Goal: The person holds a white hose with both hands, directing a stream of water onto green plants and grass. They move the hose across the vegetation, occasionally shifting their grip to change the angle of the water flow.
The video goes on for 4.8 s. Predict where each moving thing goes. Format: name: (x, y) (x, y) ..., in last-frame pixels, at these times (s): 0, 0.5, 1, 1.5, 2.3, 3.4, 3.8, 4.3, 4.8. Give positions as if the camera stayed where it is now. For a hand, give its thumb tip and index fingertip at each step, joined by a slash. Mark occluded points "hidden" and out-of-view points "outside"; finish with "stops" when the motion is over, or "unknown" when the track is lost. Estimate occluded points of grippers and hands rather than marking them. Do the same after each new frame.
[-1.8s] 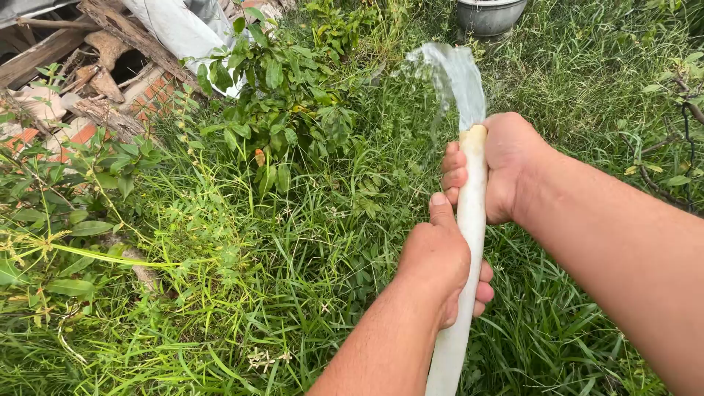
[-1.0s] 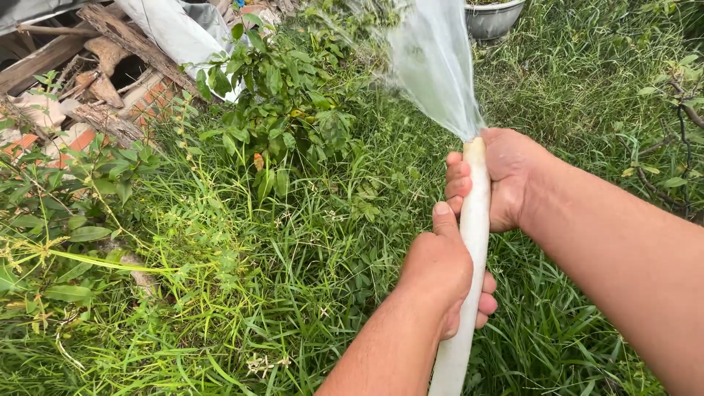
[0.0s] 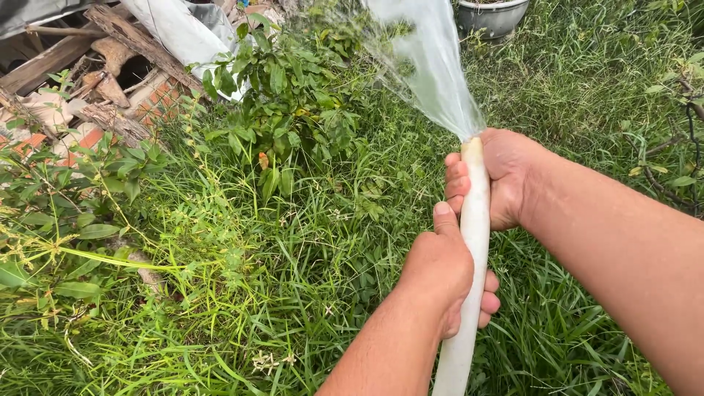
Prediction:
white hose: (477, 266) (476, 267) (470, 266) (468, 268) (453, 287) (455, 293) (450, 291) stops
left hand: (444, 205)/(483, 255) (441, 206)/(482, 256) (433, 200)/(477, 243) (434, 195)/(480, 237) (421, 202)/(469, 255) (426, 212)/(472, 269) (422, 210)/(467, 264) stops
right hand: (467, 141)/(454, 159) (471, 138)/(453, 161) (463, 140)/(451, 157) (477, 139)/(450, 160) (462, 148)/(436, 164) (460, 155)/(441, 175) stops

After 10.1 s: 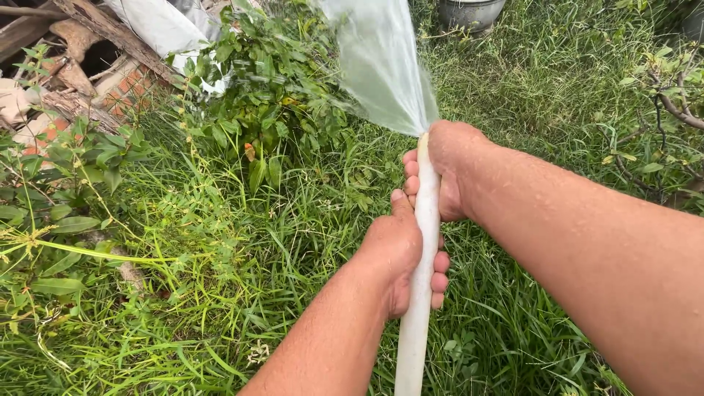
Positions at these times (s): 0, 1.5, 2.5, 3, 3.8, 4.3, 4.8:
right hand: (435, 141)/(412, 156) (437, 137)/(406, 158) (436, 138)/(407, 158) (441, 141)/(412, 158) (449, 141)/(424, 155) stops

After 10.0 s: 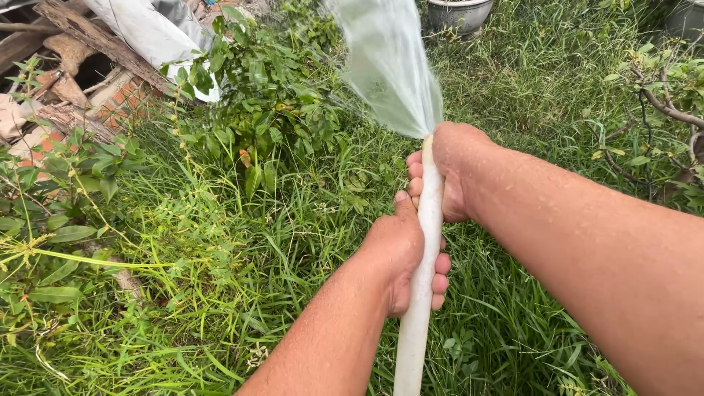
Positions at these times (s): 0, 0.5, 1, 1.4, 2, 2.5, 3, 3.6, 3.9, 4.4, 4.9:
white hose: (426, 265) (427, 264) (426, 264) (426, 264) (427, 265) (426, 266) (420, 268) (403, 269) stops
left hand: (403, 193)/(442, 246) (403, 193)/(442, 246) (403, 195)/(443, 246) (403, 195)/(443, 248) (404, 193)/(444, 247) (403, 193)/(443, 247) (394, 198)/(435, 248) (373, 203)/(417, 249) stops
right hand: (439, 144)/(417, 157) (440, 144)/(416, 158) (440, 143)/(416, 160) (442, 145)/(418, 158) (443, 142)/(417, 159) (439, 145)/(416, 157) (433, 143)/(405, 161) (412, 143)/(386, 159) (409, 147)/(383, 166) stops

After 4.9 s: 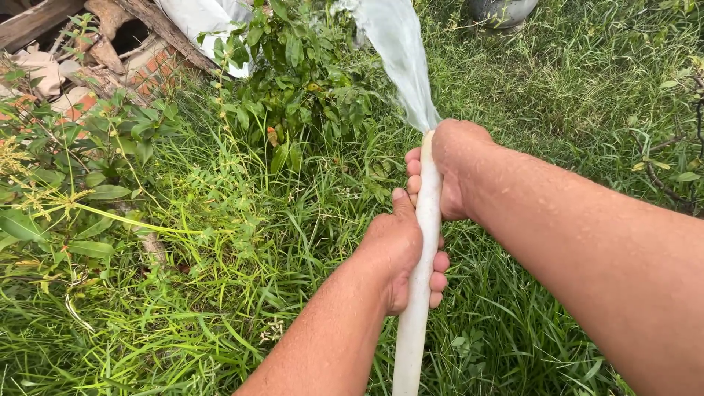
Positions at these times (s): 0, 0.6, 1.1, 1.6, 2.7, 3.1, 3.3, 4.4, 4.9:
white hose: (424, 263) (422, 261) (427, 257) (442, 256) (439, 274) (441, 278) (442, 280) (434, 278) (415, 275)
left hand: (401, 190)/(440, 244) (398, 190)/(436, 242) (394, 186)/(439, 238) (415, 175)/(456, 232) (420, 181)/(461, 249) (420, 184)/(462, 252) (423, 187)/(462, 257) (414, 187)/(453, 254) (387, 182)/(429, 247)
right hand: (446, 136)/(414, 154) (444, 136)/(415, 148) (440, 131)/(416, 142) (451, 136)/(424, 153) (452, 150)/(429, 161) (452, 152)/(428, 167) (452, 156)/(428, 169) (442, 153)/(419, 172) (421, 147)/(394, 167)

